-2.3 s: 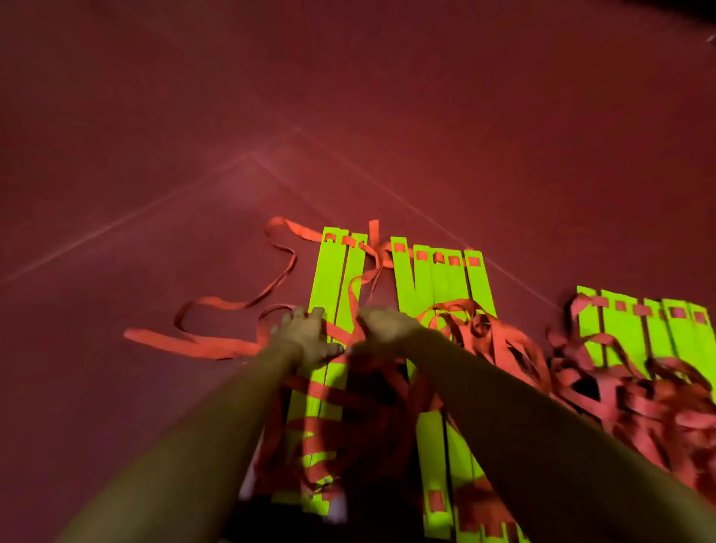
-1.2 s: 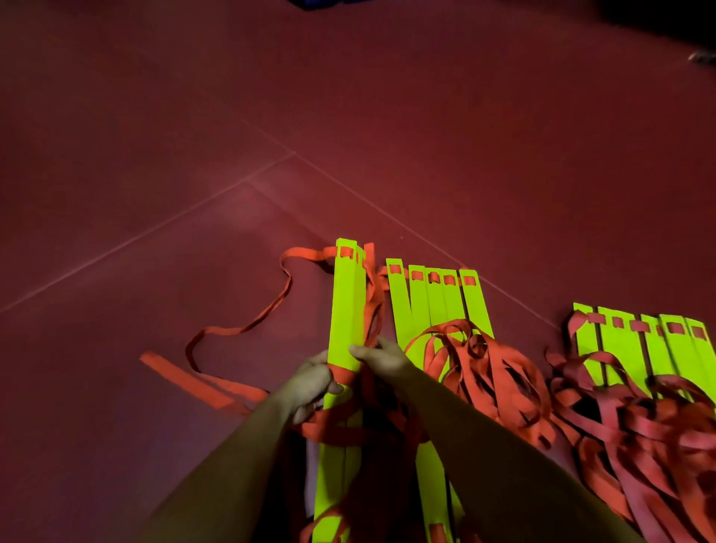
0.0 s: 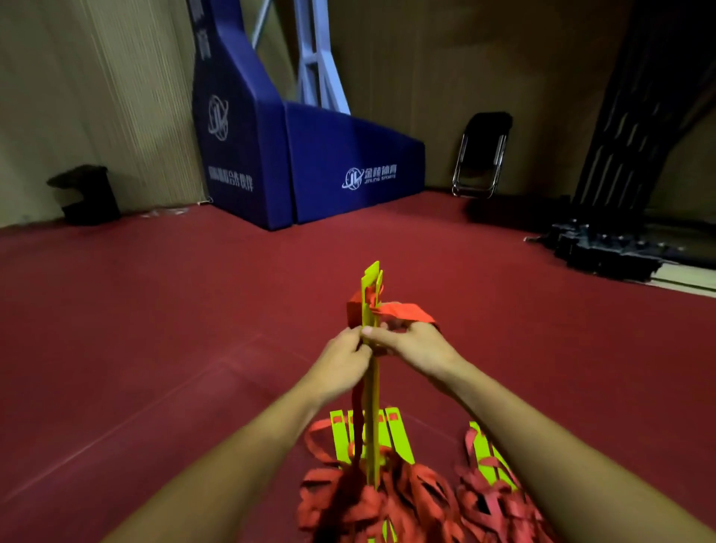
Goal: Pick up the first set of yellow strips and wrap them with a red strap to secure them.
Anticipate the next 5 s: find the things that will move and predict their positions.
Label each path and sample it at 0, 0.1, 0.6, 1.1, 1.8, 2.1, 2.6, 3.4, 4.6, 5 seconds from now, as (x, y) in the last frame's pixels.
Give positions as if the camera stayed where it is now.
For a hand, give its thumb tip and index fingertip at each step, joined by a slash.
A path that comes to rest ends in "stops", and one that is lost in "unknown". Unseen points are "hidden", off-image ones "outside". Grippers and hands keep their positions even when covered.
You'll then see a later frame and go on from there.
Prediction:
bundle of yellow strips: (371, 369) (389, 381) (360, 376) (375, 382) (371, 364) (370, 360) (367, 355) (347, 344) (314, 356) (340, 369)
red strap: (357, 425) (370, 440) (348, 450) (346, 504) (351, 466) (354, 450) (350, 441) (320, 442) (418, 488) (395, 467)
left hand: (368, 351)/(384, 331) (381, 370)/(396, 342) (345, 344)/(351, 346) (371, 351)/(383, 324) (363, 320)/(364, 315) (379, 324)/(376, 321) (380, 326)/(366, 337) (353, 329)/(357, 332) (313, 336)/(308, 332) (349, 366)/(347, 354)
right hand: (361, 330)/(375, 336) (371, 340)/(389, 335) (421, 338)/(411, 329) (370, 314)/(383, 316) (370, 350)/(369, 350) (373, 345)/(375, 351) (366, 351)/(366, 348) (344, 378)/(352, 367) (400, 479)/(413, 476) (371, 427)/(373, 426)

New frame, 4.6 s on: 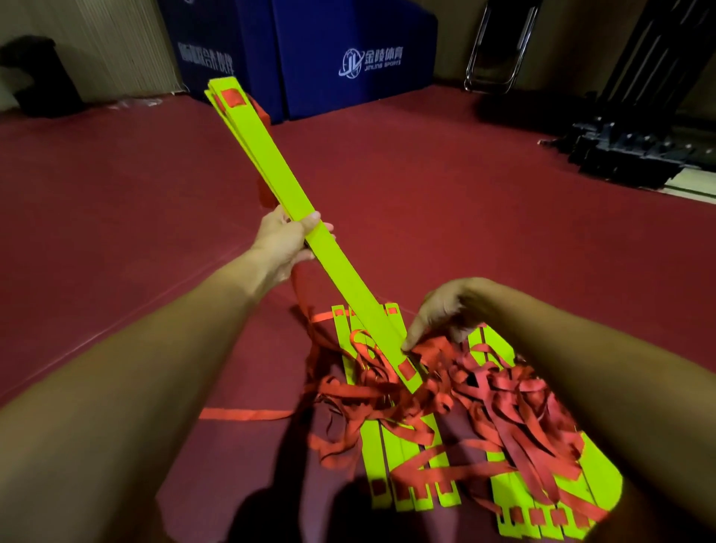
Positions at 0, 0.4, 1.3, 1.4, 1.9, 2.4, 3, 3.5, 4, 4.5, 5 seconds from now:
bundle of yellow strips: (319, 237) (347, 251) (372, 294) (371, 297) (370, 313) (349, 301) (337, 300) (350, 294) (356, 284) (366, 278) (361, 283)
red strap: (423, 358) (403, 339) (408, 264) (408, 264) (427, 269) (417, 269) (420, 279) (404, 279) (401, 275) (395, 271) (399, 268)
left hand: (317, 216)/(312, 212) (356, 247)/(354, 235) (358, 317)/(387, 305) (356, 319)/(392, 306) (381, 283)/(394, 270) (374, 237)/(377, 224) (365, 241)/(372, 222) (357, 234)/(373, 228) (355, 217)/(359, 201) (364, 249)/(389, 216) (370, 242)/(389, 222)
right hand: (406, 351)/(419, 348) (380, 303)/(383, 302) (405, 195)/(420, 178) (408, 187)/(427, 175) (402, 198)/(433, 199) (392, 233)/(406, 215) (388, 236)/(389, 228) (384, 226)/(386, 240) (386, 219)/(376, 229) (369, 210)/(367, 223) (390, 229)/(396, 235)

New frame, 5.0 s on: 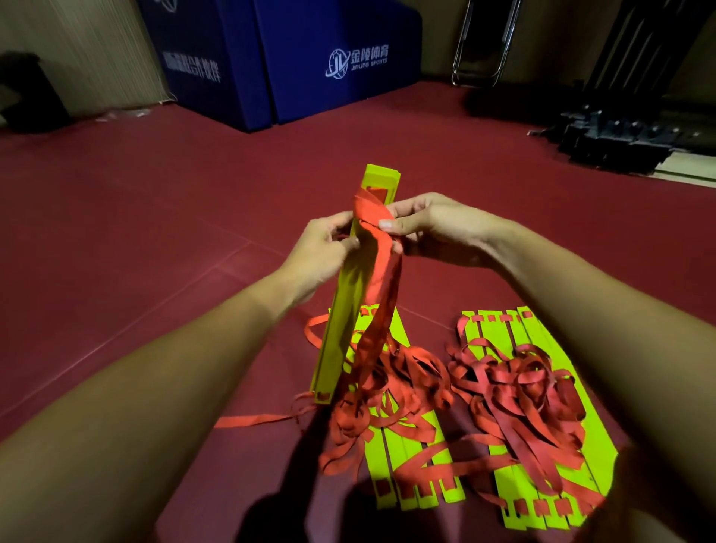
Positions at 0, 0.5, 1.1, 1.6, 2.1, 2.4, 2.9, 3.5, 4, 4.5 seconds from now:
bundle of yellow strips: (351, 286) (340, 284) (351, 296) (343, 295) (349, 289) (346, 288) (347, 274) (344, 281) (348, 270) (343, 280)
red strap: (387, 269) (404, 268) (392, 279) (391, 278) (393, 278) (392, 278) (389, 277) (392, 281) (395, 281) (389, 280)
left hand: (358, 244)/(376, 223) (351, 233)/(356, 211) (382, 252)/(362, 216) (366, 256)/(368, 219) (365, 253)/(359, 215) (365, 252)/(359, 211) (354, 235)/(348, 212) (347, 231)/(347, 213) (340, 220)/(350, 206) (370, 234)/(376, 187)
right hand: (376, 230)/(382, 236) (374, 211)/(383, 228) (364, 205)/(375, 228) (371, 215)/(362, 224) (360, 210)/(374, 217) (367, 217)/(368, 228) (366, 209)/(368, 222) (366, 206)/(370, 212) (360, 205)/(371, 217) (364, 185)/(371, 213)

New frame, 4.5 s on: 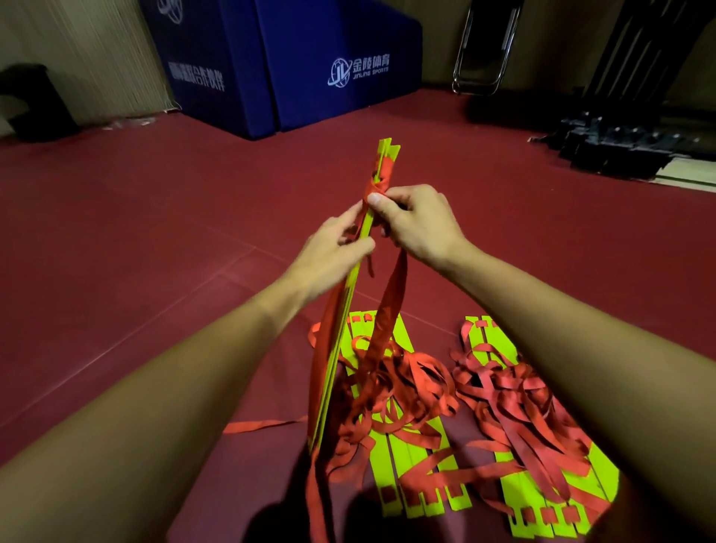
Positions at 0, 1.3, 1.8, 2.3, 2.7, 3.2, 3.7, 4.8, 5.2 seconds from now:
bundle of yellow strips: (349, 286) (353, 277) (347, 273) (364, 286) (349, 267) (353, 276) (346, 263) (354, 263) (355, 262)
left hand: (376, 240)/(382, 194) (367, 259)/(359, 244) (354, 256)/(369, 244) (384, 262)/(362, 254) (357, 249)/(368, 247) (385, 263)/(363, 239) (354, 249)/(360, 244) (372, 254)/(376, 252) (390, 266)/(368, 245)
right hand: (370, 192)/(377, 219) (370, 204)/(379, 224) (369, 202)/(390, 230) (375, 192)/(393, 229) (367, 207)/(387, 230) (368, 195)/(392, 225) (374, 216)/(383, 225) (369, 210)/(381, 224) (367, 200)/(391, 226)

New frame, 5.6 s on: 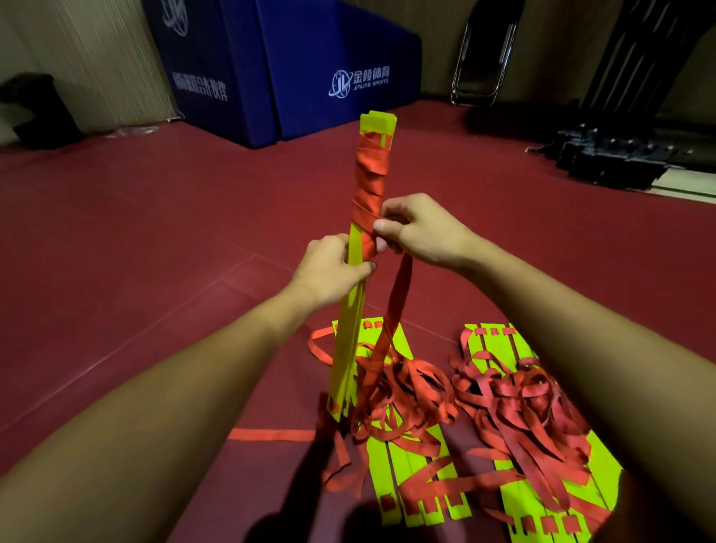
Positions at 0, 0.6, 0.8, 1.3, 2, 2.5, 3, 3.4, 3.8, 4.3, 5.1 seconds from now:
bundle of yellow strips: (358, 263) (363, 254) (361, 255) (357, 255) (360, 251) (371, 264) (361, 251) (362, 236) (357, 231) (362, 230) (357, 241)
left hand: (374, 268)/(367, 256) (369, 256)/(380, 244) (385, 264)/(382, 239) (378, 252)/(366, 250) (367, 246)/(387, 244) (386, 259)/(363, 252) (370, 248)/(374, 251) (379, 259)/(374, 239) (365, 258)/(344, 251) (361, 261)/(368, 250) (371, 266)/(364, 244)
right hand: (376, 226)/(380, 241) (368, 210)/(397, 232) (367, 199)/(392, 227) (377, 208)/(381, 229) (376, 219)/(377, 220) (371, 205)/(396, 231) (375, 219)/(381, 233) (373, 215)/(381, 228) (370, 207)/(375, 235) (371, 212)/(377, 228) (380, 222)/(371, 228)

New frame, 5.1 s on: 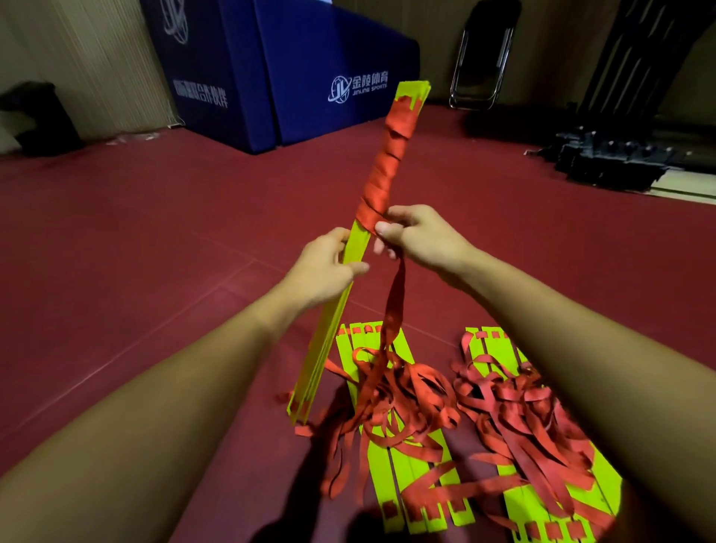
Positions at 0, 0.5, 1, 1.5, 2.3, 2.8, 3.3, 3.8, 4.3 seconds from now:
bundle of yellow strips: (356, 246) (368, 244) (362, 241) (365, 240) (369, 232) (365, 236) (369, 232) (366, 235) (374, 226)
red strap: (397, 286) (405, 285) (402, 286) (400, 289) (405, 285) (400, 286) (408, 285) (406, 284) (413, 283)
left hand: (370, 271)/(364, 249) (367, 265)/(379, 245) (367, 269)/(361, 264) (384, 276)/(356, 249) (378, 268)/(380, 245) (373, 271)/(355, 255) (372, 269)/(384, 253) (373, 260)/(376, 253) (386, 256)/(377, 243)
right hand: (379, 227)/(370, 234) (371, 214)/(390, 240) (369, 220)/(380, 239) (366, 211)/(387, 234) (371, 211)/(388, 227) (380, 219)/(379, 232) (371, 222)/(382, 237) (376, 222)/(377, 233) (381, 213)/(392, 234)

